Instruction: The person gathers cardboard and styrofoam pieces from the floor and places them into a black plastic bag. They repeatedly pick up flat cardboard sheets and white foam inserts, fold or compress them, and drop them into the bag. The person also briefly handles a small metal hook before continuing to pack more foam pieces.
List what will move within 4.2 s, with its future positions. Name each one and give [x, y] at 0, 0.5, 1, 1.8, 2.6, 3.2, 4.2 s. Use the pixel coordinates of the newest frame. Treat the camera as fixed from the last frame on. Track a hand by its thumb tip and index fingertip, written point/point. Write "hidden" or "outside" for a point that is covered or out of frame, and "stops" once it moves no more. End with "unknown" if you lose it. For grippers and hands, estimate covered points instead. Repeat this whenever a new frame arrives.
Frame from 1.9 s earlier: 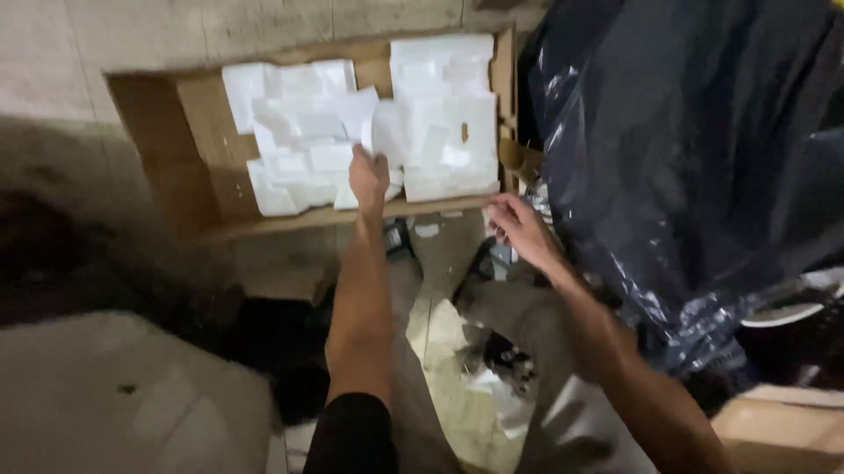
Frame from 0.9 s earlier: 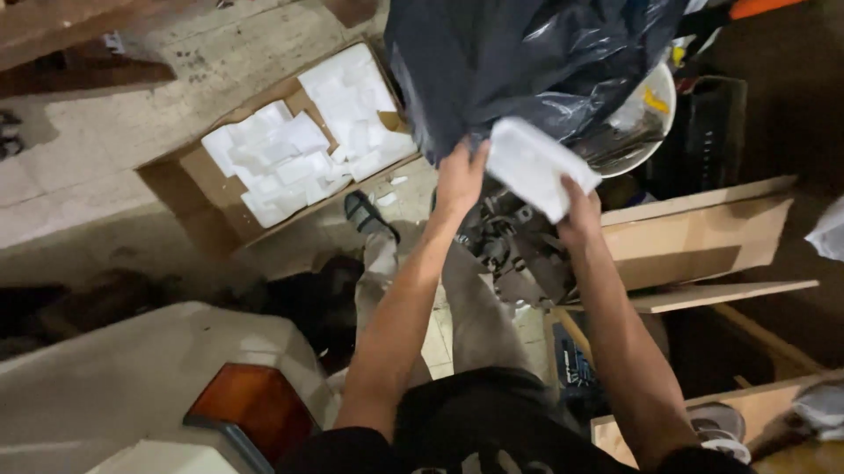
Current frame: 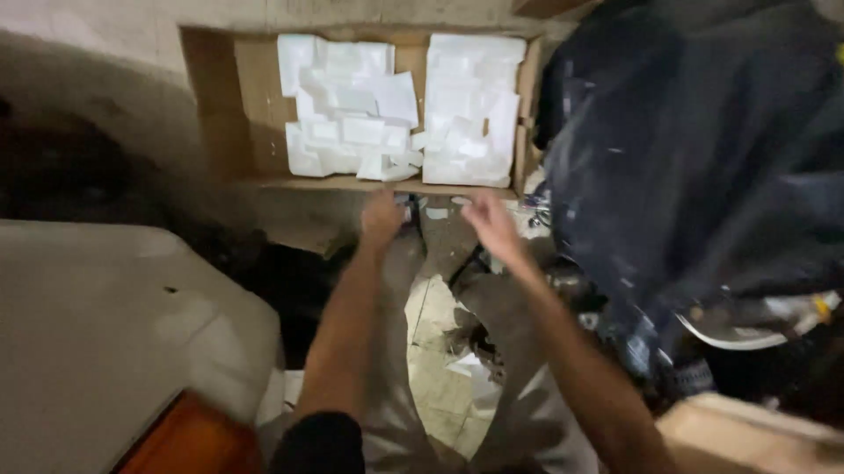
black plastic garbage bag: [699, 151] [699, 151] [699, 151] [696, 160] outside outside outside
L-shaped foam piece: [346, 121] [348, 113] [440, 155] [818, 373] outside outside [788, 352]
left hand: [400, 206]/[394, 193] [369, 138]/[376, 109] [443, 172]/[459, 140] [643, 242]/[633, 225] outside [712, 332]/[837, 275] [715, 364]/[730, 272]
right hand: [463, 208]/[474, 200] [480, 168]/[482, 160] [519, 212]/[544, 190] [770, 426]/[731, 421] [798, 259]/[755, 269] outside/[827, 355] [787, 354]/[794, 352]

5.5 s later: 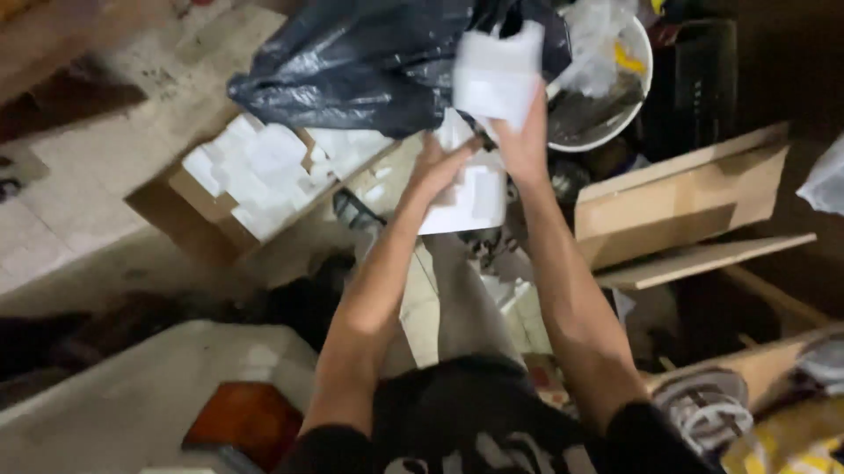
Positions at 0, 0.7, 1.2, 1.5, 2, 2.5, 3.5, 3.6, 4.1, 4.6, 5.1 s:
black plastic garbage bag: [382, 66] [382, 66] [382, 66] [424, 53] [446, 76] [496, 47] stops
L-shaped foam piece: [477, 145] [472, 171] [508, 162] [530, 160] [507, 24] hidden hidden hidden hidden hidden hidden
thin foam strip: hidden hidden hidden hidden hidden hidden hidden hidden [324, 168] [411, 205] hidden
left hand: [474, 139]/[449, 145] [472, 116]/[440, 114] [442, 110]/[435, 101] [354, 88]/[351, 63] [418, 17]/outside [433, 102]/[420, 43] [355, 173]/[348, 166] [358, 171]/[350, 166] [340, 189]/[335, 182] [333, 201]/[324, 192] [317, 190]/[305, 181]
right hand: [488, 121]/[515, 83] [486, 196]/[489, 176] [525, 178]/[531, 167] [543, 177]/[551, 171] [489, 42]/[496, 51] [446, 192]/[444, 176] [361, 161]/[346, 137] [360, 172]/[339, 147] [349, 204]/[333, 178] [448, 248]/[437, 215] [461, 167]/[470, 148]

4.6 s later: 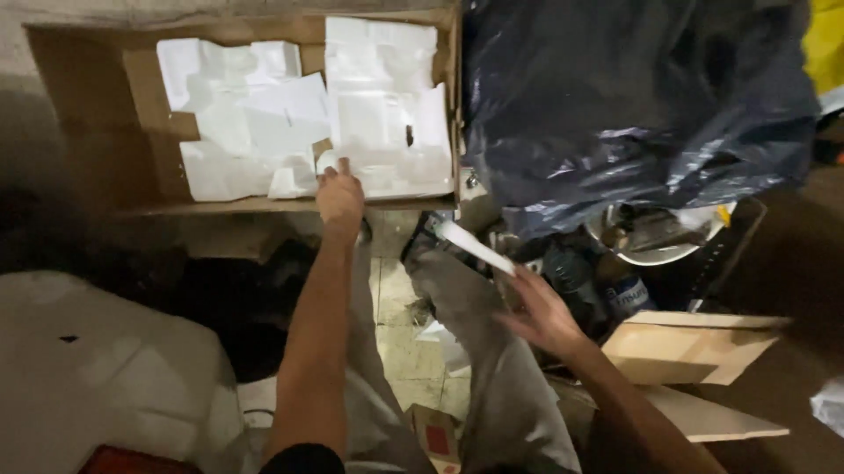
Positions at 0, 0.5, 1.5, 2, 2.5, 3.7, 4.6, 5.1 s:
black plastic garbage bag: [633, 105] [633, 105] [633, 105] [633, 105] [633, 105] [633, 105] [633, 105] [550, 81]
large foam insert with small slot: [386, 108] [386, 108] [444, 190] [516, 328] [583, 351] [698, 342] [579, 240] [468, 211]
left hand: [350, 182]/[341, 164] [345, 162]/[335, 143] [397, 283]/[366, 265] outside/[504, 424] [505, 408]/[457, 356] [566, 58]/[525, 74] [635, 227]/[590, 194] [544, 204]/[514, 173]
right hand: [500, 317]/[505, 273] [554, 233]/[570, 216] [423, 408]/[458, 316] outside/[567, 469] outside/[754, 373] outside/[786, 374] [754, 277]/[688, 269] [710, 243]/[672, 235]

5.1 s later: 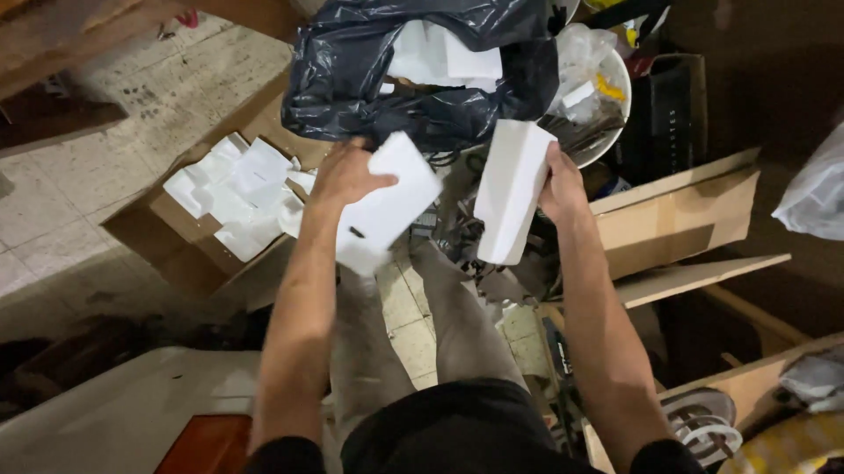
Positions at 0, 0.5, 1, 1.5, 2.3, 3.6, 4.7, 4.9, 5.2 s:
black plastic garbage bag: [415, 72] [412, 64] [447, 61] [447, 61] [436, 76] [457, 79] [369, 102] stops
large foam insert with small slot: [376, 204] [346, 168] [418, 193] [459, 183] [580, 63] [543, 11] hidden hidden hidden
white paper sheet: [260, 171] [260, 171] [260, 171] [260, 171] [260, 171] [260, 171] [260, 171] [271, 169] [326, 147]
clear plastic wrapper: hidden hidden hidden hidden hidden hidden [238, 208] [238, 208] [253, 193]
left hand: [400, 177]/[379, 165] [386, 173]/[375, 162] [432, 188]/[414, 175] [433, 197]/[420, 177] [408, 69]/[388, 66] [395, 206]/[409, 192] [293, 209]/[284, 212] [275, 209]/[259, 202] [278, 196]/[248, 199]
right hand: [555, 138]/[539, 144] [456, 79]/[453, 77] [454, 157]/[439, 143] [504, 167]/[504, 149] [603, 123]/[601, 85] [472, 84]/[476, 45] [293, 169]/[297, 150] [292, 153]/[295, 138] [342, 111]/[338, 110]

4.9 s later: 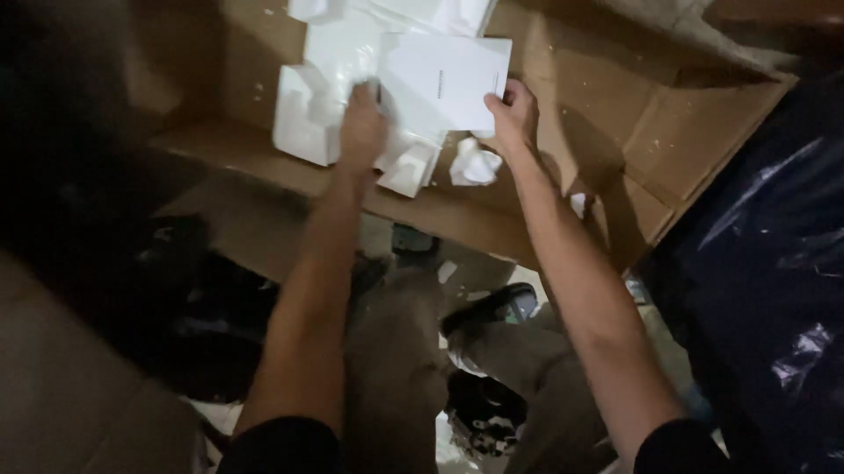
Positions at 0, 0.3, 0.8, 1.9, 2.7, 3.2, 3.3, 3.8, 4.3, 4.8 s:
black plastic garbage bag: [758, 250] [758, 250] [758, 250] outside [785, 258] stops
large foam insert with square hole: [369, 79] [369, 79] [369, 79] [369, 79] [369, 79] [369, 79] [369, 79] [376, 92] [381, 93] [625, 366]
white paper sheet: [444, 83] [549, 162] [595, 217] outside hidden hidden hidden hidden hidden hidden
clear plastic wrapper: [350, 63] [394, 84] [505, 141] hidden hidden hidden hidden hidden hidden hidden
bunch of small foam scraps: [475, 163] [475, 163] [475, 163] [475, 163] [475, 163] [475, 163] [475, 163] [472, 171] [457, 180] outside
left hand: [376, 117]/[367, 86] [398, 110]/[362, 67] [485, 157]/[479, 163] outside [732, 466]/[741, 407] [445, 204]/[417, 176] [444, 193]/[414, 157] [428, 184]/[403, 156] [434, 190]/[403, 158] [553, 360]/[518, 282]
right hand: [490, 100]/[512, 86] [611, 147]/[612, 140] [600, 188]/[606, 184] outside outside [588, 267]/[579, 247] [554, 234]/[553, 211] [484, 195]/[465, 145] [466, 195]/[460, 163] outside/[639, 433]

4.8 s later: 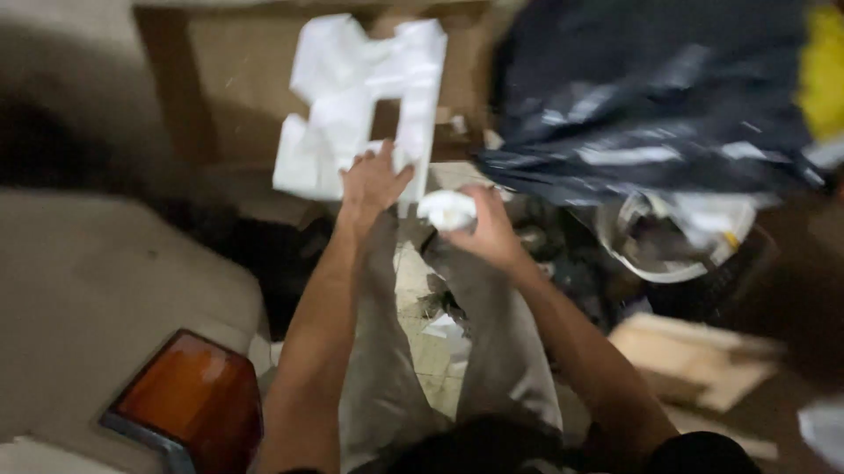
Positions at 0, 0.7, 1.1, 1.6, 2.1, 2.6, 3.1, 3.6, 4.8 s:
black plastic garbage bag: [653, 105] [611, 109] [641, 110] [732, 83] outside stops
large foam insert with square hole: [363, 112] [543, 138] [619, 132] [685, 270] outside outside outside outside outside
bunch of small foam scraps: [447, 209] [624, 165] [641, 170] hidden hidden hidden hidden hidden hidden
left hand: [410, 170]/[388, 147] [538, 202]/[554, 169] [553, 187]/[584, 145] [564, 254]/[580, 193] [672, 373]/[660, 286] [618, 363]/[572, 296] [688, 376]/[625, 360] [643, 429]/[622, 404] [665, 271]/[591, 198]
right hand: [444, 226]/[462, 187] [617, 193]/[626, 159] [626, 160]/[644, 144] [639, 237]/[648, 212] [601, 339]/[616, 290] [630, 334]/[662, 283] [693, 295]/[720, 265] [829, 302]/[784, 295] [672, 269]/[684, 236]

